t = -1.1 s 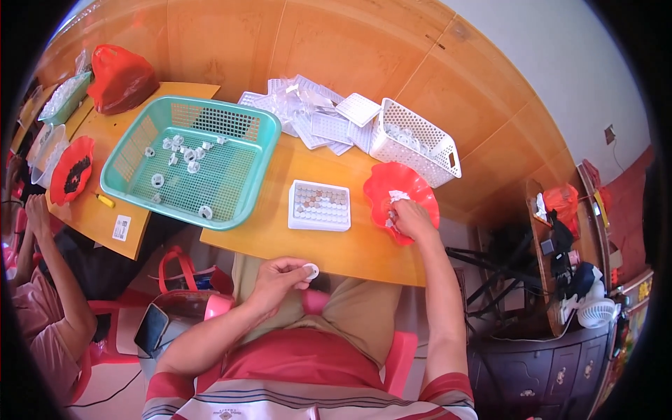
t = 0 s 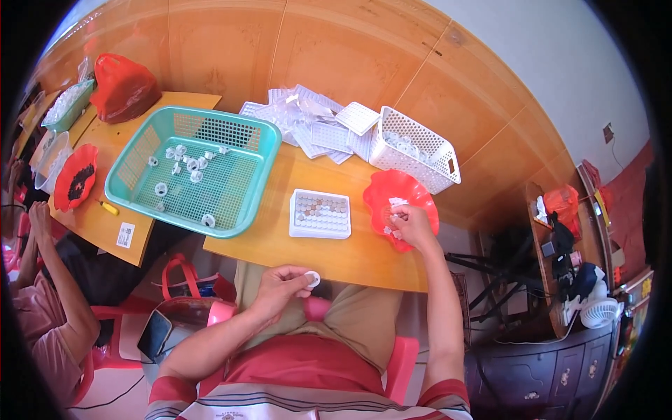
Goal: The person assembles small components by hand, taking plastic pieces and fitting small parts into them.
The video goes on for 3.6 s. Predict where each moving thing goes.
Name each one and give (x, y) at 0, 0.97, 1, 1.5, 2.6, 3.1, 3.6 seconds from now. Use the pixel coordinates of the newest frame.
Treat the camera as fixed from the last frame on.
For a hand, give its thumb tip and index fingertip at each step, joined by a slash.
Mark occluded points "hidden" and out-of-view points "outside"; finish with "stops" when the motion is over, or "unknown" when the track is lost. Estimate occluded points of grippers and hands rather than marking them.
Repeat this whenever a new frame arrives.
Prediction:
small white plastic insert: (395, 213) (321, 278) (320, 278) (318, 276) (317, 277) hidden hidden
right hand: (392, 219)/(390, 216) (323, 277)/(322, 273) (323, 277)/(321, 274) (322, 276)/(320, 272) (322, 276)/(320, 272) (320, 277)/(321, 274) (320, 281)/(319, 277)

